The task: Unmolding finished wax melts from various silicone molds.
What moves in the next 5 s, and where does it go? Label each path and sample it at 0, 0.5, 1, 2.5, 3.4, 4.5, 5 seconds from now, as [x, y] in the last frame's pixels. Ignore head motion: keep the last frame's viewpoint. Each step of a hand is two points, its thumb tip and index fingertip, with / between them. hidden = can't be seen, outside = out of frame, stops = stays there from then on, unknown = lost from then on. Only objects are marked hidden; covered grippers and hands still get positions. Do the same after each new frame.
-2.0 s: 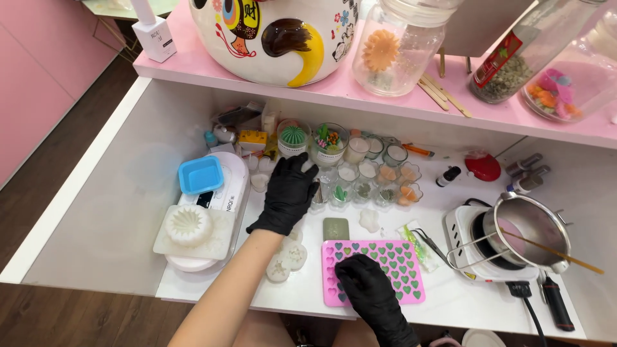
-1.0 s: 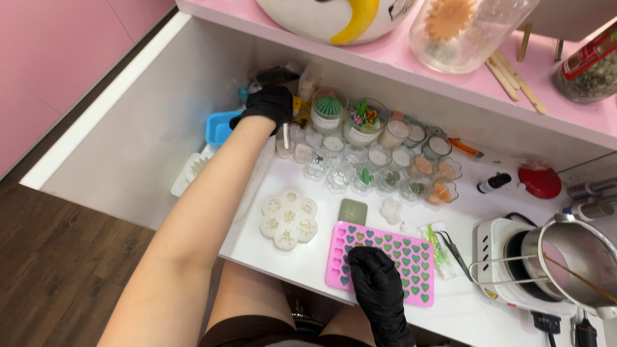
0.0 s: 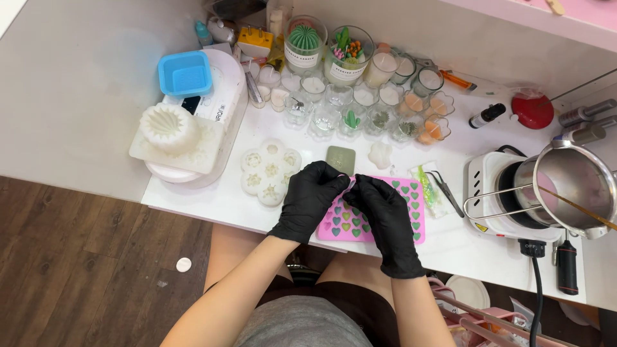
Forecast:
pink silicone heart mold: [371, 209] [371, 203] [371, 202] [370, 201] [373, 196] stops
bunch of teal wax hearts: hidden [370, 188] hidden hidden [361, 203] [368, 214] [363, 223]
left hand: [345, 181]/[339, 180] [340, 171]/[330, 171] [347, 173]/[335, 177] [335, 198]/[322, 188] [342, 204]/[330, 192] [345, 191]/[337, 185] [338, 208]/[330, 199]
right hand: [365, 191]/[358, 179] [366, 188]/[360, 175] [364, 189]/[355, 185] [369, 191]/[360, 184] [372, 199]/[361, 192] [370, 200]/[360, 190] [367, 209]/[356, 202]

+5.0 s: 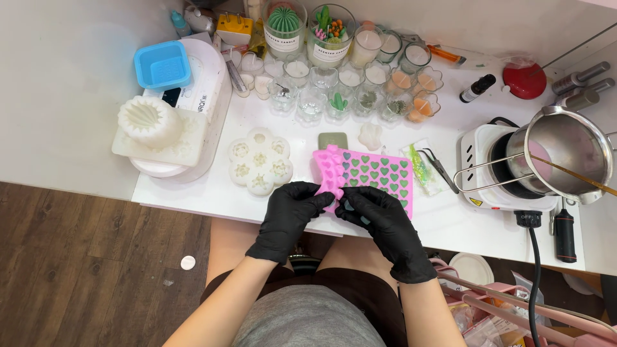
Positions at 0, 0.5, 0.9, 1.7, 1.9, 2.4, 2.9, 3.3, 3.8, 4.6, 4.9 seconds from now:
pink silicone heart mold: [364, 182] [369, 181] [359, 184] [361, 181] [363, 186] [357, 183] [356, 183] [359, 184] [355, 180] [352, 185] [350, 188]
bunch of teal wax hearts: [356, 212] [362, 213] [370, 205] [321, 128] [307, 107] stops
left hand: [329, 200]/[322, 191] [350, 198]/[344, 196] [321, 198]/[313, 196] [324, 195]/[321, 189] [329, 191]/[321, 183] [335, 169]/[319, 153] [340, 164]/[338, 153] [354, 159]/[346, 156] [334, 157]/[327, 141] [336, 166]/[324, 147] [336, 166]/[323, 147]
right hand: [359, 198]/[347, 192] [368, 195]/[356, 192] [374, 193]/[361, 186] [299, 74]/[300, 81] [333, 60]/[306, 77] [415, 136]/[380, 153] [381, 172]/[367, 162] [367, 173]/[362, 166] [375, 169]/[365, 164] [367, 166]/[364, 156] [370, 168]/[367, 157]

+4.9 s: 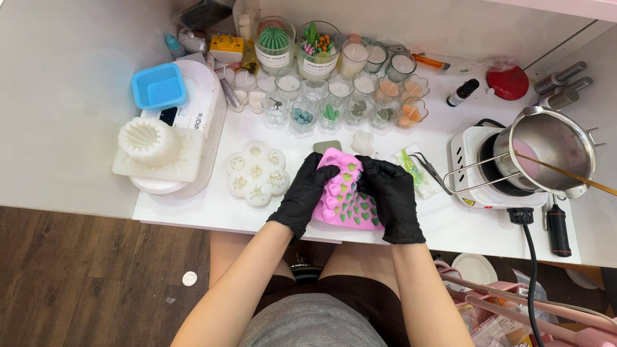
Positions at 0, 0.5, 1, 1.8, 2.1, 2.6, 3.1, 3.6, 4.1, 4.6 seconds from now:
second bunch of teal wax hearts: hidden [370, 165] [368, 172] [365, 184] [350, 158] [323, 113] [304, 109] stops
left hand: [334, 172]/[321, 155] [326, 170]/[322, 159] [337, 171]/[330, 160] [328, 170]/[320, 161] [323, 175]/[313, 164] [315, 183]/[307, 167] [310, 167]/[303, 165] [305, 167]/[305, 155] [303, 161]/[302, 152] [303, 159]/[302, 151]
right hand: [367, 172]/[364, 162] [388, 158]/[370, 163] [363, 170]/[354, 175] [347, 189]/[350, 178] [362, 181]/[355, 176] [325, 95]/[319, 98] [349, 142]/[341, 135] [344, 183]/[325, 163] [343, 186]/[329, 174] [336, 186]/[336, 180]

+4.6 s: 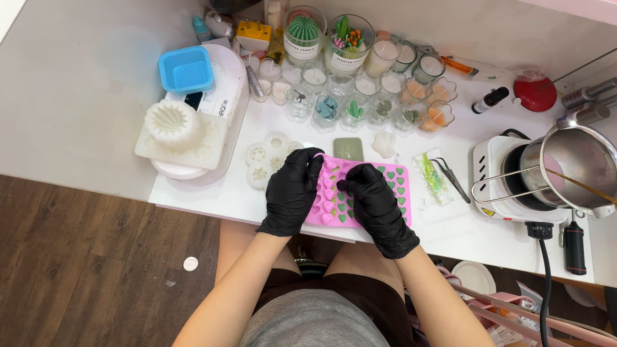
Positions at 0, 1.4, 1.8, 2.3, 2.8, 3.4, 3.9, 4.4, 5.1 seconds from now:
pink silicone heart mold: [357, 193] [353, 198] [350, 198] [348, 200] [352, 200] [363, 207] [367, 209] [366, 207] [369, 204]
left hand: [319, 161]/[319, 152] [319, 164]/[321, 153] [312, 159]/[315, 152] [313, 165]/[319, 159] [311, 168]/[317, 162] [330, 195]/[318, 180] [326, 201]/[314, 195] [321, 192]/[315, 182] [324, 185]/[318, 174]
right hand: [347, 191]/[348, 185] [336, 199]/[322, 163] [334, 198]/[320, 168] [331, 200]/[316, 176] [333, 202]/[309, 183] [361, 209]/[343, 190] [357, 214]/[342, 202] [355, 215]/[340, 203] [357, 220]/[326, 216]

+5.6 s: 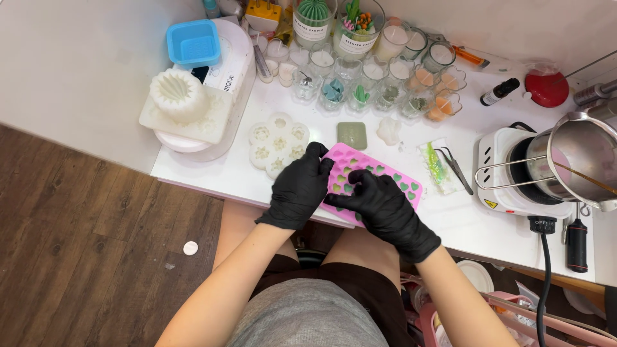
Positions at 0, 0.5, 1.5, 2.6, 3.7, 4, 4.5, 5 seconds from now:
left hand: [330, 162]/[322, 154] [345, 160]/[329, 160] [353, 157]/[341, 152] [357, 171]/[342, 162] [351, 176]/[334, 156] [335, 186]/[322, 171] [351, 179]/[342, 175] [348, 175]/[331, 170]
right hand: [362, 199]/[330, 192] [359, 185]/[363, 159] [367, 170]/[364, 156] [367, 179]/[360, 175] [359, 187]/[357, 177] [378, 183]/[366, 178] [357, 192]/[354, 185] [353, 199]/[356, 187]

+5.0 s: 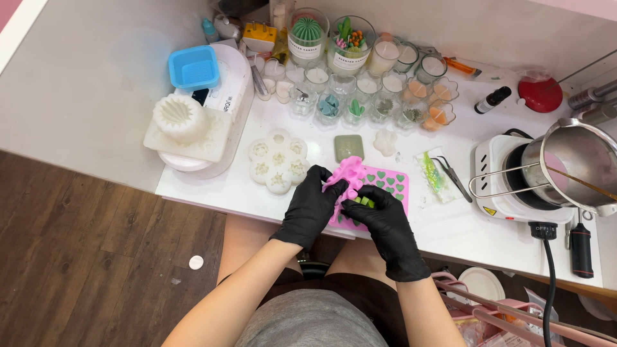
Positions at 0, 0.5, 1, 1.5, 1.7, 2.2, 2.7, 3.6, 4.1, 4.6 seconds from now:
pink silicone heart mold: [366, 195] [357, 190] [360, 188] [359, 192] [354, 191] [356, 190] [357, 195] [354, 187] [351, 181] [349, 182]
bunch of lime green wax hearts: [364, 201] [357, 212] [363, 204] [373, 118] [318, 76] [303, 95] stops
left hand: [344, 183]/[327, 179] [332, 202]/[315, 186] [344, 192]/[335, 187] [331, 193]/[336, 183] [331, 194]/[339, 184] [330, 189]/[326, 181] [335, 173]/[326, 164] [333, 156]/[337, 148] [329, 145]/[328, 138] [329, 144]/[330, 138]
right hand: [350, 207]/[352, 194] [363, 200]/[351, 195] [351, 210]/[350, 193] [357, 128]/[353, 113] [303, 93]/[306, 77] [305, 71]/[314, 82] [388, 168]/[373, 181] [353, 187]/[334, 159] [344, 172]/[341, 155] [342, 180]/[328, 165]

